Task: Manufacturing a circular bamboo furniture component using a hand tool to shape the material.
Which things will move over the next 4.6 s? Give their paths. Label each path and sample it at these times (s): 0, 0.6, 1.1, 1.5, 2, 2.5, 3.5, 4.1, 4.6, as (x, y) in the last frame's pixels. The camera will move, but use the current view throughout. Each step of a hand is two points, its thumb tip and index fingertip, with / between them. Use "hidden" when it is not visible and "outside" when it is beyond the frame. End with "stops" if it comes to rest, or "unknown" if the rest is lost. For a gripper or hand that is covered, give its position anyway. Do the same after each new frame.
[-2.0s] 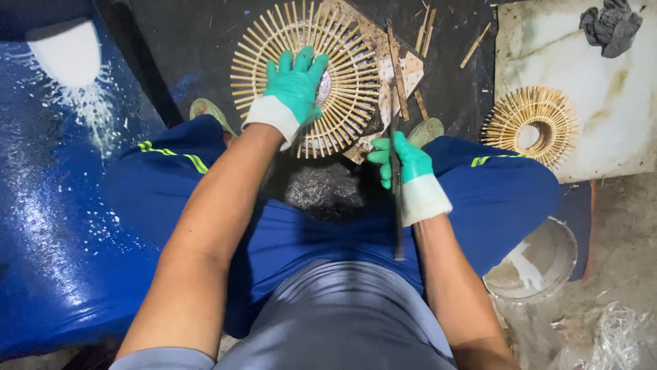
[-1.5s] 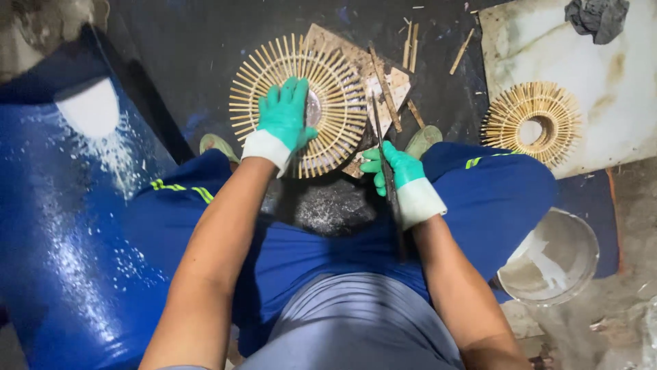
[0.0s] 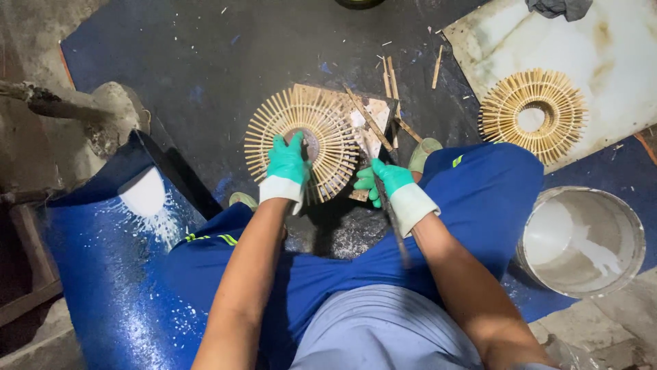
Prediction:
spoked bamboo ring: (301, 145) (302, 146) (304, 150) (303, 155) (299, 160) (303, 157) (261, 134) (253, 28) outside
long dark metal blade: (384, 195) (387, 198) (389, 202) (388, 206) (382, 204) (349, 146) (360, 58) (444, 60) (441, 75)
left hand: (312, 161)/(299, 131) (313, 166)/(310, 137) (309, 171)/(313, 147) (313, 193)/(312, 162) (296, 195)/(294, 173) (270, 192)/(254, 187) (248, 191)/(242, 180) (223, 89)/(218, 76) outside
right hand: (374, 161)/(360, 175) (375, 162)/(363, 177) (377, 163)/(365, 177) (376, 166)/(366, 180) (374, 164)/(360, 179) (347, 143)/(345, 146) (364, 44)/(375, 57) (461, 92)/(466, 104) outside

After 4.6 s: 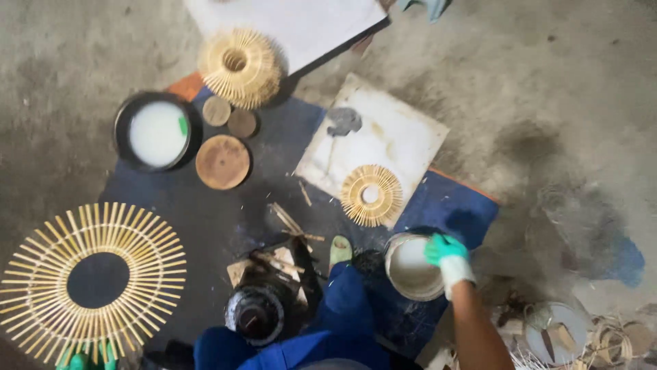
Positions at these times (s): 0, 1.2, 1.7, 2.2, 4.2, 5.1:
spoked bamboo ring: (97, 281) outside outside hidden (351, 14) (351, 14)
left hand: (110, 243)/(105, 230) outside (294, 48)/(289, 42) unknown
right hand: (444, 233)/(437, 238) (491, 108)/(482, 107) (537, 28)/(529, 28) outside unknown

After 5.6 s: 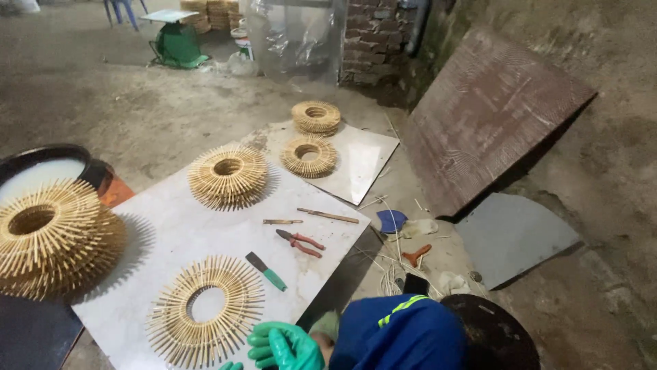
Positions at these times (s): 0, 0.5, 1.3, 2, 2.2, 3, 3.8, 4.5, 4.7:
spoked bamboo ring: (206, 306) (206, 306) (226, 345) stops

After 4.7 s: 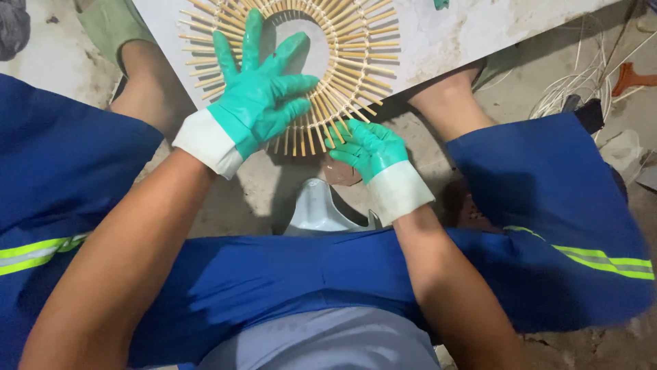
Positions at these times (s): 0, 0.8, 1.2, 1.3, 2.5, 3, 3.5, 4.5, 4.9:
left hand: (305, 112)/(312, 87) (306, 105)/(319, 70) (307, 105)/(313, 79) (308, 105)/(311, 78) (308, 104)/(316, 75) (309, 108)/(317, 83) (314, 108)/(321, 81) (306, 107)/(314, 85) (305, 107)/(313, 86)
right hand: (359, 127)/(348, 124) (354, 130)/(346, 126) (356, 129)/(349, 126) (357, 129)/(350, 126) (365, 126)/(359, 121) (368, 125)/(357, 122) (357, 130)/(352, 128) (338, 143)/(333, 142) (334, 146)/(331, 143)

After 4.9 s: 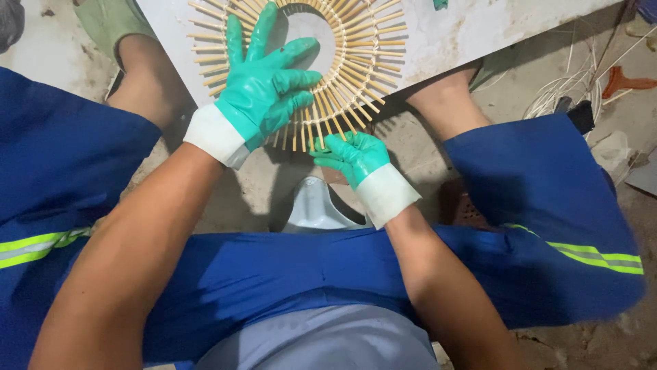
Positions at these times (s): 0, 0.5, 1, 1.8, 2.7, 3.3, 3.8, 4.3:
left hand: (305, 103)/(313, 82) (313, 107)/(321, 79) (313, 105)/(322, 77) (310, 111)/(319, 79) (311, 106)/(322, 72) (313, 106)/(320, 74) (287, 100)/(308, 79) (310, 101)/(320, 72)
right hand: (332, 142)/(329, 140) (345, 132)/(340, 127) (353, 126)/(347, 124) (353, 132)/(347, 128) (348, 131)/(344, 128) (358, 123)/(351, 119) (355, 126)/(349, 122) (358, 129)/(352, 125)

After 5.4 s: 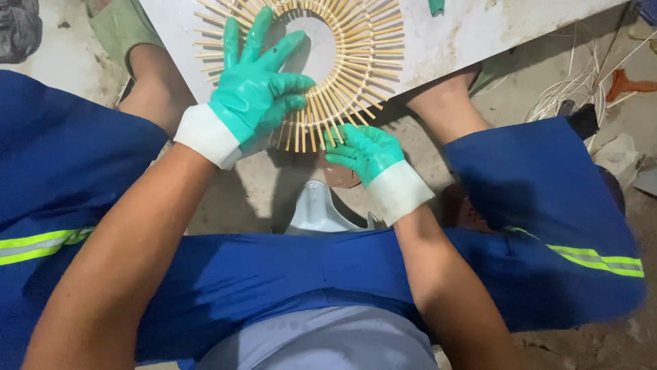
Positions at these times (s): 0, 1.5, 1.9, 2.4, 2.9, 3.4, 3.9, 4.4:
spoked bamboo ring: (301, 47) (301, 46) (303, 47) (298, 50) (285, 57) (288, 75) (280, 37) (271, 45)
green-handled scraper knife: (436, 6) (436, 6) (436, 6) (436, 6) (436, 6) (436, 6) outside (319, 51)
left hand: (300, 105)/(307, 85) (300, 105)/(309, 86) (314, 108)/(323, 80) (314, 109)/(318, 82) (311, 105)/(303, 85) outside (275, 36)/outside (260, 44)/outside
right hand: (356, 133)/(349, 130) (352, 127)/(346, 124) (348, 130)/(344, 125) (348, 128)/(343, 126) (415, 156)/(401, 155) outside outside (301, 38)/(298, 55)

